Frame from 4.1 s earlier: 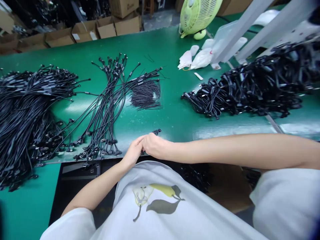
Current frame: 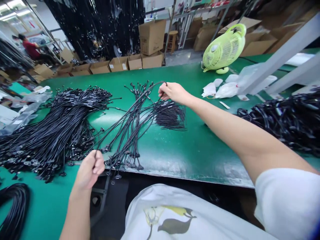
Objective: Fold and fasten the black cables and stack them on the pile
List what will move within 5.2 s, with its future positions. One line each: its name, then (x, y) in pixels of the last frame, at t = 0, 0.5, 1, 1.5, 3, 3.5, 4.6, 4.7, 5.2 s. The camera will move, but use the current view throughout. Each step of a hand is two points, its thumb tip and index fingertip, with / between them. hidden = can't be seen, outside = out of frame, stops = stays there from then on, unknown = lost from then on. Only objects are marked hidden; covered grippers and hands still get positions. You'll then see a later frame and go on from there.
black cable: (129, 112) (134, 140) (142, 137) (163, 148) (177, 162) (173, 153) (180, 155) (182, 156) (178, 158)
left hand: (95, 153)/(98, 160) (113, 149)/(117, 148) (124, 143)/(133, 145) (164, 155)/(166, 157) (177, 154)/(182, 162) (174, 157)/(170, 165) (184, 165)/(182, 167) (183, 166)/(183, 168) (179, 160)/(179, 169)
right hand: (158, 85)/(158, 93) (160, 141)/(164, 139) (183, 139)/(177, 138) (171, 155)/(170, 158) (181, 132)/(177, 140) (184, 141)/(178, 142) (186, 143)/(185, 151) (189, 139)/(187, 150) (179, 140)/(178, 151)

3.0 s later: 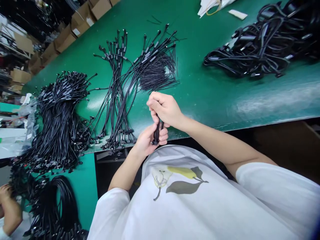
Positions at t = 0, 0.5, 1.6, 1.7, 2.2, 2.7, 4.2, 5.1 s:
black cable: (157, 132) (157, 121) (163, 122) (164, 122) (161, 126) (144, 122) (161, 115) (167, 122)
left hand: (159, 122)/(166, 128) (158, 125)/(158, 133) (168, 131)/(170, 131) (167, 133)/(171, 133) (162, 128)/(167, 135) (147, 125)/(149, 133) (159, 121)/(158, 112) (163, 132)/(160, 123)
right hand: (146, 98)/(152, 107) (157, 107)/(155, 108) (163, 106)/(168, 115) (165, 101)/(169, 114) (156, 105)/(161, 117) (178, 89)/(180, 92) (163, 127)/(163, 128) (163, 135)/(165, 133)

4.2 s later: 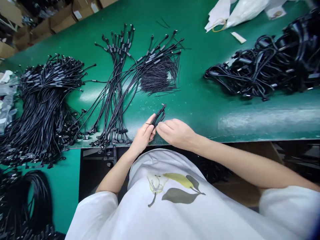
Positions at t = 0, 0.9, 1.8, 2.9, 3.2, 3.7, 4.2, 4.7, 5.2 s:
black cable: (158, 119) (163, 126) (151, 135) (164, 133) (157, 139) (159, 126) (175, 133) (169, 115) (246, 59)
left hand: (155, 125)/(155, 115) (158, 136)/(155, 126) (152, 119)/(157, 125) (164, 154)/(178, 147) (159, 139)/(169, 138) (156, 134)/(160, 125) (172, 142)/(181, 144) (171, 128)/(171, 129) (175, 138)/(178, 134)
right hand: (159, 131)/(158, 132) (157, 139)/(159, 137) (152, 139)/(159, 140) (167, 138)/(172, 141) (159, 137)/(163, 144) (159, 130)/(159, 123) (174, 118)/(177, 114) (171, 115)/(173, 107) (230, 70)/(266, 44)

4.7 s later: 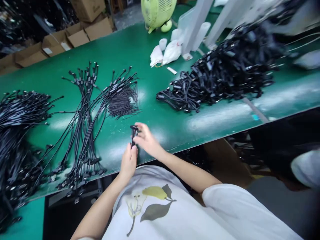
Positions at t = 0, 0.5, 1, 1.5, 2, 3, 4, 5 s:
black cable: (134, 137) (176, 89) (162, 102) hidden hidden hidden hidden hidden
black cable: hidden hidden hidden hidden (75, 127) (81, 147) (114, 144) (124, 153)
left hand: (138, 148)/(140, 148) (144, 157)/(148, 152) (78, 138)/(74, 132) (63, 136)/(63, 135) (66, 137)/(69, 137) (50, 158)/(61, 150) (107, 148)/(112, 150) (123, 155)/(135, 157)
right hand: (133, 138)/(135, 130) (169, 96)/(182, 80) (158, 107)/(159, 96) (123, 125)/(124, 123) (92, 112)/(92, 114) (105, 129)/(109, 130) (113, 138)/(115, 130) (110, 140)/(113, 138)

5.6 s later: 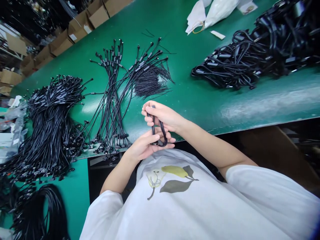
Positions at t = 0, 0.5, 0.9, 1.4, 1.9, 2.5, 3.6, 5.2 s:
black cable: (158, 128) (156, 125) (158, 141) hidden hidden (151, 125) (153, 132) (157, 108)
left hand: (163, 135)/(166, 133) (161, 131)/(160, 136) (162, 143)/(162, 144) (164, 141)/(163, 143) unknown
right hand: (143, 108)/(146, 109) (145, 107)/(145, 106) (160, 143)/(161, 138) (164, 139)/(167, 138) (165, 137)/(168, 137) (166, 98)/(166, 97) (153, 130)/(155, 129) (157, 113)/(160, 117)

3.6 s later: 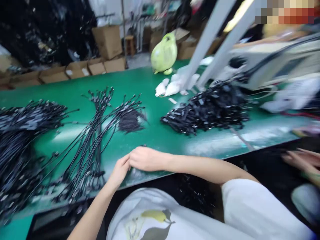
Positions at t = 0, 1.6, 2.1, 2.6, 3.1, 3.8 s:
black cable: (131, 167) (136, 143) (132, 167) (132, 165) (135, 152) (142, 158)
right hand: (131, 164)/(133, 163) (136, 148)/(138, 152) (133, 163)/(132, 168) (135, 164)/(136, 169) (136, 151)/(141, 149) (146, 148)/(141, 149)

